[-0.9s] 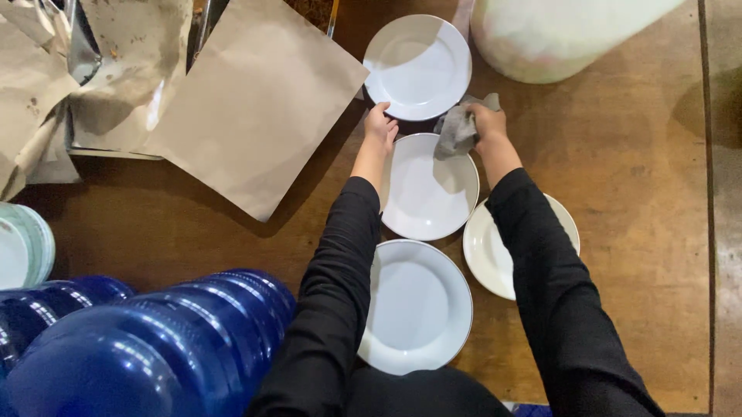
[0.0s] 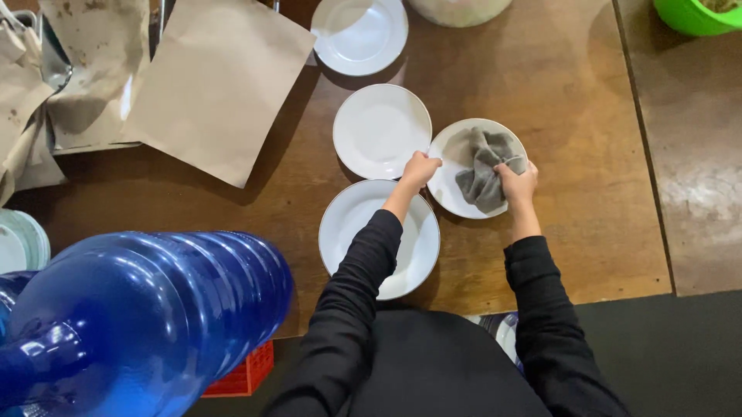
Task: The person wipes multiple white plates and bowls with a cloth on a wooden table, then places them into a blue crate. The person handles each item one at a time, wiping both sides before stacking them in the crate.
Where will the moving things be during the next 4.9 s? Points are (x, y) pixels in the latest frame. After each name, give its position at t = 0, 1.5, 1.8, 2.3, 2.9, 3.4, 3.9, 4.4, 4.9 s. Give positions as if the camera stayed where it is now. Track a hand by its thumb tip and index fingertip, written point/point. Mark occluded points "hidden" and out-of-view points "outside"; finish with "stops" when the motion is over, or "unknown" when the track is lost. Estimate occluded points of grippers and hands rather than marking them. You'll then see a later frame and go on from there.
white plate: (477, 168) (362, 208) (382, 196) (384, 185) (374, 194) (392, 204) (364, 206) (359, 190) (357, 185)
gray cloth: (487, 169) (387, 210) (353, 229) (359, 222) (373, 232) (372, 217) (383, 237) (426, 203) (343, 174)
left hand: (438, 164)/(425, 159) (324, 242)/(329, 212) (340, 222)/(346, 196) (341, 219)/(343, 188) (329, 221)/(334, 193) (347, 218)/(353, 196) (296, 206)/(325, 191) (293, 201)/(319, 191) (309, 198)/(324, 211)
right hand: (498, 167)/(509, 162) (386, 213)/(382, 193) (346, 245)/(338, 220) (349, 233)/(342, 208) (342, 249)/(326, 221) (338, 220)/(325, 190) (393, 250)/(376, 233) (409, 170)/(410, 159) (320, 198)/(322, 168)

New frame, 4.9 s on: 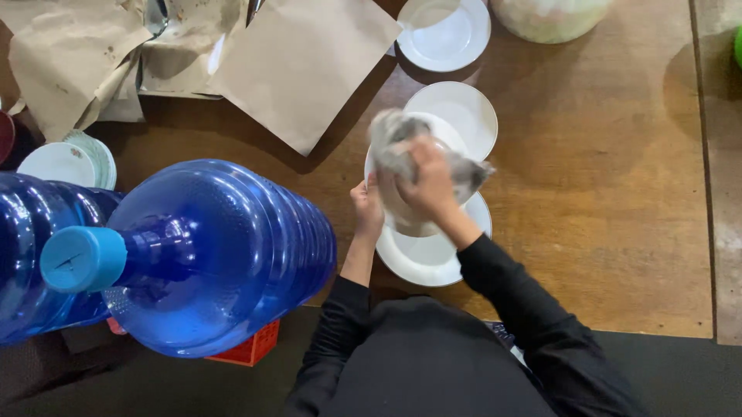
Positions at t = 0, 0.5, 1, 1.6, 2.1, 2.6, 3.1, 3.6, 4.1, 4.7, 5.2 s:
white plate: (420, 174) (433, 182) (416, 157) (421, 171) (423, 200) (437, 196) (454, 151) (450, 132) (449, 129) (454, 122) (454, 122)
gray cloth: (417, 156) (445, 136) (455, 175) (489, 168) (416, 232) (452, 148) (504, 170) (494, 145) (513, 138) (520, 203) (514, 203)
left hand: (372, 177)/(381, 193) (392, 176)/(396, 197) (356, 172)/(379, 178) (364, 175)/(372, 178) (373, 198)/(396, 185) (392, 209)/(404, 188) (419, 158)/(421, 150) (407, 125)/(403, 141) (408, 125)/(399, 142) (421, 155)/(417, 153) (455, 250)/(456, 237)
right hand: (391, 175)/(399, 147) (431, 133)/(441, 107) (452, 200)/(463, 179) (472, 179)/(475, 156) (427, 259)/(404, 219) (465, 146)/(467, 115) (497, 168)/(503, 150) (490, 143)/(507, 131) (514, 128)/(537, 120) (523, 210)/(556, 192) (487, 249)/(491, 232)

